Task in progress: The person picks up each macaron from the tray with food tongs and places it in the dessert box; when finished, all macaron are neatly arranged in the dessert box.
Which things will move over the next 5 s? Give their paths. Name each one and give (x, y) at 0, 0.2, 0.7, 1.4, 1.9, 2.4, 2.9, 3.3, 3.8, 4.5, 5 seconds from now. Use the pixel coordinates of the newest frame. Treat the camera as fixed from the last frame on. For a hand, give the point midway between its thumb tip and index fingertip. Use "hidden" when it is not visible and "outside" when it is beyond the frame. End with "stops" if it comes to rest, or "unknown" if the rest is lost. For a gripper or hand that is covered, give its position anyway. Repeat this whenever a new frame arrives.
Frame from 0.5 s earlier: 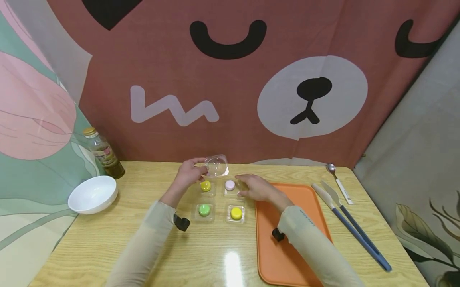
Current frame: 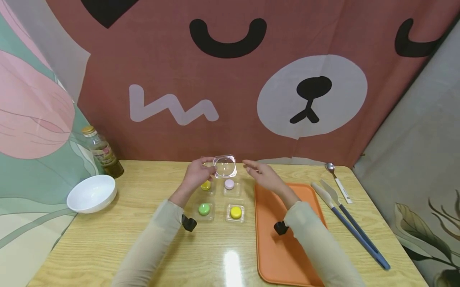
clear plastic dome lid: (225, 167) (229, 168) (238, 168) (241, 167) (236, 173) (235, 175) (233, 180) (231, 183) stops
left hand: (218, 165) (222, 166) (233, 169) (236, 167) (235, 173) (232, 174) (232, 177) (230, 179) (229, 182) stops
right hand: (245, 166) (244, 164) (245, 166) (246, 161) (247, 169) (241, 174) (239, 179) (238, 181) (235, 184) stops

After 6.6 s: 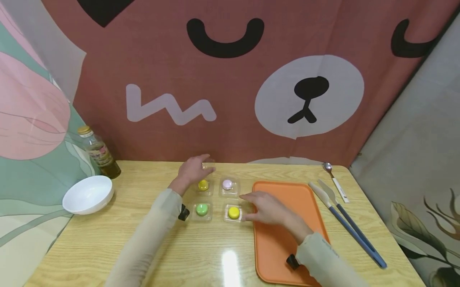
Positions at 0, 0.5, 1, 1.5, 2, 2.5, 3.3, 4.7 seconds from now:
clear plastic dome lid: (206, 166) (206, 166) (205, 167) (208, 161) (226, 156) (231, 164) (243, 179) (237, 185)
left hand: (214, 163) (196, 164) (197, 168) (200, 161) (217, 156) (222, 165) (235, 181) (233, 179)
right hand: (243, 208) (240, 212) (240, 212) (240, 212) (240, 212) (241, 207) (253, 174) (246, 182)

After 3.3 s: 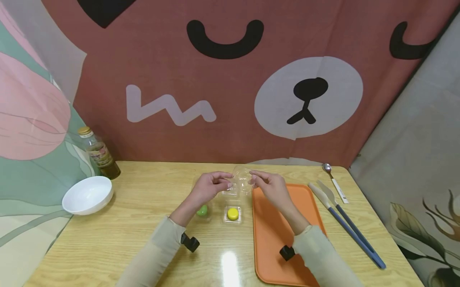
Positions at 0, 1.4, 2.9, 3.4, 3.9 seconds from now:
clear plastic dome lid: (243, 179) (236, 185) (232, 210) stops
left hand: (235, 181) (232, 180) (230, 210) stops
right hand: (252, 174) (245, 183) (240, 211) stops

